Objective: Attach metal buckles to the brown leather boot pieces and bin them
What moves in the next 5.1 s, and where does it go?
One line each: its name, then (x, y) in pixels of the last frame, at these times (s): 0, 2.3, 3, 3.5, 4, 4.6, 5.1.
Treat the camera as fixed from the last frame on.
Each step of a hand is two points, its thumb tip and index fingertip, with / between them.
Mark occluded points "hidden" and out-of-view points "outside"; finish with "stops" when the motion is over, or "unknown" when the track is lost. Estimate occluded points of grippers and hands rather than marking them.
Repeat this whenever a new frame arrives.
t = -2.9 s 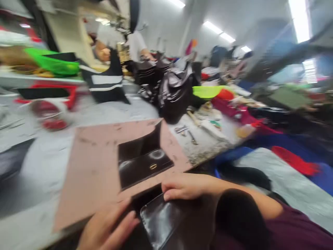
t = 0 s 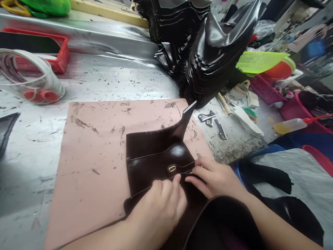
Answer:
brown leather boot panel with buckle: (159, 160) hidden hidden (186, 199) (161, 200) (163, 195) (160, 200)
large curved leather boot piece: (200, 215) hidden hidden (168, 144) (160, 130) (162, 132) (163, 133)
white reinforcement patch: hidden (222, 110) (228, 111) (188, 183) (150, 152) (148, 155) (146, 160)
right hand: (190, 175)/(192, 175) (246, 115)/(247, 114) (254, 118)/(250, 115) (228, 178)/(226, 184) (186, 149)/(181, 142) (166, 167)/(161, 170) (148, 166)/(136, 163)

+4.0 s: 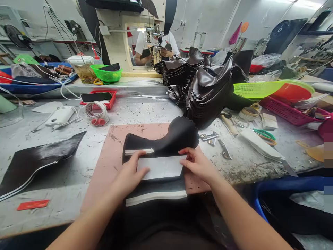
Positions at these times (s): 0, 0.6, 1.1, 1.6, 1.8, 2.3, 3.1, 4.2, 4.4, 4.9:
brown leather boot panel with buckle: (156, 196) (159, 195) (157, 201) (158, 200) (159, 200) (166, 191) (141, 107) stops
large curved leather boot piece: (161, 143) (163, 145) (165, 146) (165, 146) (164, 149) (157, 145) (136, 87) stops
white reinforcement patch: (161, 167) (158, 169) (156, 174) (156, 172) (168, 169) (155, 162) (136, 99) stops
brown seamed leather boot panel: (41, 160) (41, 160) (41, 160) (41, 160) (41, 160) (41, 160) (26, 169) (31, 157) (40, 123) (164, 168)
left hand: (146, 165)/(144, 152) (147, 169)/(150, 166) (138, 176)/(141, 175) (137, 179)/(137, 176) (139, 177)/(136, 178) (175, 197)/(186, 174) (39, 177)/(32, 171) outside/(2, 152) (61, 139)/(65, 137) (146, 200)/(148, 188)
right hand: (181, 160)/(178, 154) (163, 171)/(159, 173) (151, 169)/(143, 166) (148, 173)/(146, 176) (200, 189)/(199, 196) (181, 151)/(178, 144) (149, 118)/(145, 111) (173, 185)/(167, 181) (174, 169)/(162, 168) (184, 170)/(180, 162)

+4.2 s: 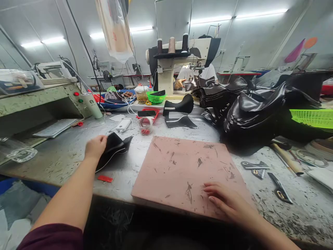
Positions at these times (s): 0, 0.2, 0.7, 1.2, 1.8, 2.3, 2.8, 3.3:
brown seamed leather boot panel: (113, 144) (129, 124) (200, 180) (204, 179) (205, 180) (205, 181) (203, 180) (200, 179)
thin white tape backing strip: hidden hidden (202, 200) (230, 199) (225, 203) (226, 203) (266, 222) hidden
left hand: (108, 133)/(107, 137) (141, 134)/(141, 134) (182, 201)/(184, 191) (175, 196)/(182, 197) (180, 193)/(183, 199) (178, 193)/(182, 200) (189, 205)/(188, 193) (225, 238)/(220, 197)
right hand: (210, 195)/(203, 192) (214, 178)/(199, 176) (222, 185)/(218, 177) (192, 199)/(192, 202) (186, 198)/(183, 200) (188, 196)/(185, 200) (289, 214)/(290, 215) (232, 173)/(229, 169)

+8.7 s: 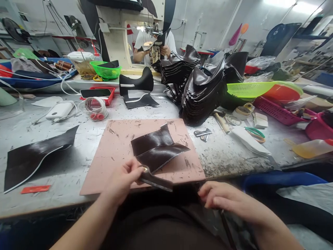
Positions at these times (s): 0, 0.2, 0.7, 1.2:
leather strap with metal buckle: (152, 178) (150, 153) (176, 168) (178, 169)
left hand: (150, 168)/(136, 172) (146, 152)/(141, 147) (172, 164)/(170, 163) (173, 165)/(171, 165)
right hand: (210, 191)/(208, 199) (192, 159)/(187, 152) (203, 171)/(198, 171) (205, 169)/(202, 169)

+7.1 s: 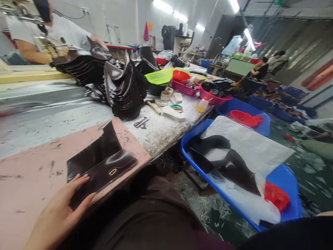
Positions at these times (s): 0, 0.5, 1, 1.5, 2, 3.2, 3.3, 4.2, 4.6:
brown seamed leather boot panel: (100, 165) (105, 168) (102, 174) (105, 173) (106, 172) (106, 173) (106, 173) (105, 172) (104, 170)
leather strap with metal buckle: (114, 171) (119, 175) (118, 178) (121, 178) (121, 177) (123, 176) (123, 176) (124, 174) (123, 173)
large curved leather boot piece: hidden (167, 185) (110, 237) (112, 235) (113, 234) (124, 210) (124, 209) (133, 191) (132, 190)
left hand: (90, 192)/(88, 178) (77, 208)/(92, 194) (67, 243)/(80, 229) (81, 242)/(88, 235) (81, 240)/(90, 230) (106, 211)/(113, 202) (108, 210)/(116, 200) (124, 186)/(130, 172) (119, 185)/(128, 172)

